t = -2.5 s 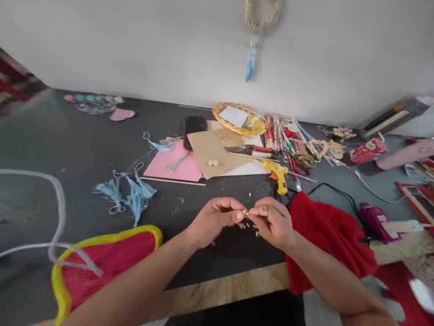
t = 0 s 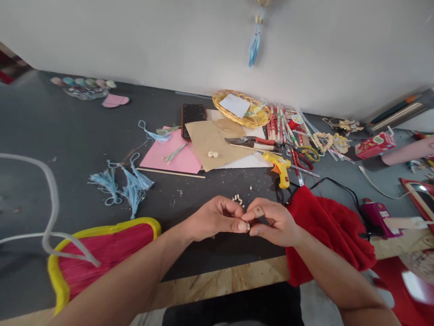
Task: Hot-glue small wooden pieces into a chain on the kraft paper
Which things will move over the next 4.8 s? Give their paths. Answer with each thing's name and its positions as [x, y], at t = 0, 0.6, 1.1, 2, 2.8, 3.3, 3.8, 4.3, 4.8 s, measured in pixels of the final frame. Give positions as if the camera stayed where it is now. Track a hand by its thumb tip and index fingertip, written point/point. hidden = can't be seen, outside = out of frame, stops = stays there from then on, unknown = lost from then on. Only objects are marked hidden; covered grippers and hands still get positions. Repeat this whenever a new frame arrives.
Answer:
small cluster of glued wooden pieces: [248, 225] [248, 219] [249, 221] [249, 222] [248, 219] [248, 219] [247, 218] [248, 215] [249, 219]
left hand: [251, 229]/[242, 232] [250, 222]/[247, 223] [251, 225]/[248, 226] [252, 225]/[245, 225] [251, 218]/[245, 225] [250, 220]/[248, 221] [251, 218]/[247, 221] [251, 221]/[251, 220] [251, 222]/[250, 222]
right hand: [249, 234]/[243, 221] [248, 224]/[244, 217] stops

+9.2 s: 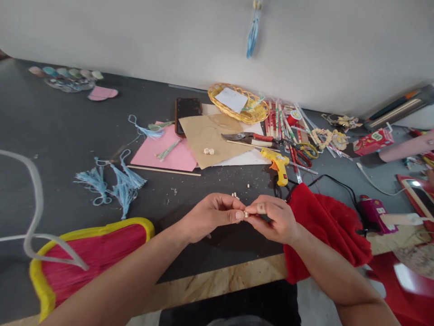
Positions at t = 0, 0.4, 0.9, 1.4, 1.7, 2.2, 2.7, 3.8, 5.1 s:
small cluster of glued wooden pieces: [246, 214] [246, 214] [246, 213] [246, 212] [246, 212] [246, 213] [246, 212] [240, 203] [221, 192]
left hand: [247, 215]/[247, 216] [247, 214]/[246, 216] [248, 216]/[247, 219] [248, 215]/[248, 216] [247, 216]/[246, 216] [247, 213]/[246, 217] [247, 214]/[246, 216] [241, 204]/[241, 204] [221, 193]/[224, 195]
right hand: [246, 219]/[245, 214] [246, 220]/[245, 211] [247, 220]/[242, 210] [248, 218]/[242, 209] [247, 217]/[243, 211] [251, 215]/[241, 209] [247, 216]/[244, 212] [278, 175]/[276, 170] [279, 188]/[276, 176]

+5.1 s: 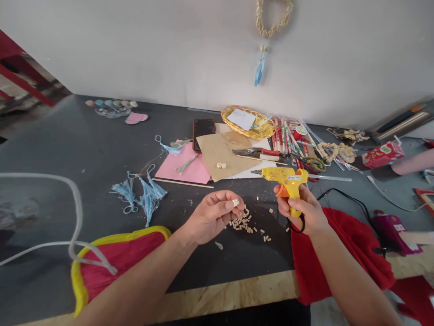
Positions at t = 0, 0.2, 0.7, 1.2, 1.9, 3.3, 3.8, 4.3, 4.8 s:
small cluster of glued wooden pieces: [235, 203] [234, 201] [232, 196] [231, 195] [231, 194] [230, 190] [232, 189] [234, 190] [241, 196]
yellow hot glue gun: [287, 179] [287, 183] [280, 197] [276, 200] [277, 201] [291, 177] [286, 174] stops
left hand: [235, 204]/[238, 206] [234, 203]/[235, 205] [232, 198]/[233, 200] [231, 199]/[232, 201] [231, 198]/[231, 201] [230, 193]/[229, 195] [231, 193]/[230, 194] [234, 195]/[233, 196] [240, 199]/[240, 201]
right hand: [289, 200]/[285, 189] [290, 206]/[283, 196] [289, 217]/[274, 213] [281, 221]/[270, 218] [279, 222]/[272, 222] [291, 188]/[291, 187] [290, 177]/[287, 181] [288, 183]/[288, 180] [261, 195]/[262, 199]

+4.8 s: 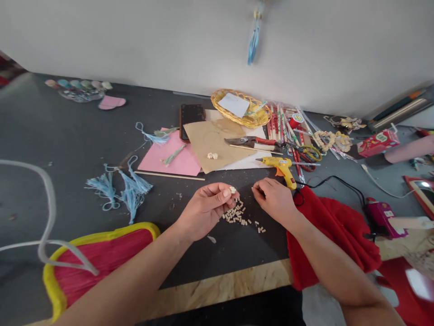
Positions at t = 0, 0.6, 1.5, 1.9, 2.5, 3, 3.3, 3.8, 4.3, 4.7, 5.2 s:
small cluster of glued wooden pieces: [233, 189] [245, 202] [246, 205] [247, 207] [250, 216] stops
tiny single wooden piece: [250, 196] [249, 206] [249, 206] [249, 207] hidden hidden hidden hidden hidden hidden hidden
left hand: [232, 193]/[232, 194] [245, 205]/[245, 206] [247, 207]/[244, 208] [248, 207]/[244, 212] [252, 218]/[245, 222] [252, 219]/[244, 221] [252, 218]/[246, 222] [251, 216]/[246, 220] stops
right hand: [256, 187]/[256, 191] [252, 207]/[251, 207] [253, 209]/[250, 208] [254, 211]/[250, 209] [251, 220]/[247, 214] [251, 222]/[247, 217] [251, 222]/[248, 216] stops

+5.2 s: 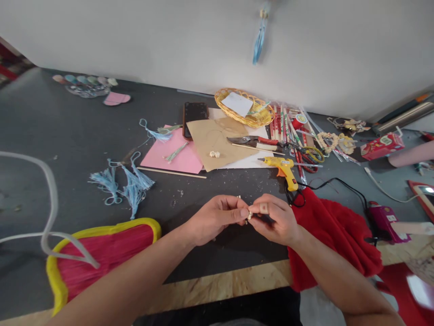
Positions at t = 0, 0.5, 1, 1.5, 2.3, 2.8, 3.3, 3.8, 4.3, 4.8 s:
left hand: [252, 214]/[249, 219] [252, 216]/[249, 217] [253, 220]/[246, 218] [253, 219]/[249, 219] [253, 224]/[249, 220] [254, 219]/[250, 214] stops

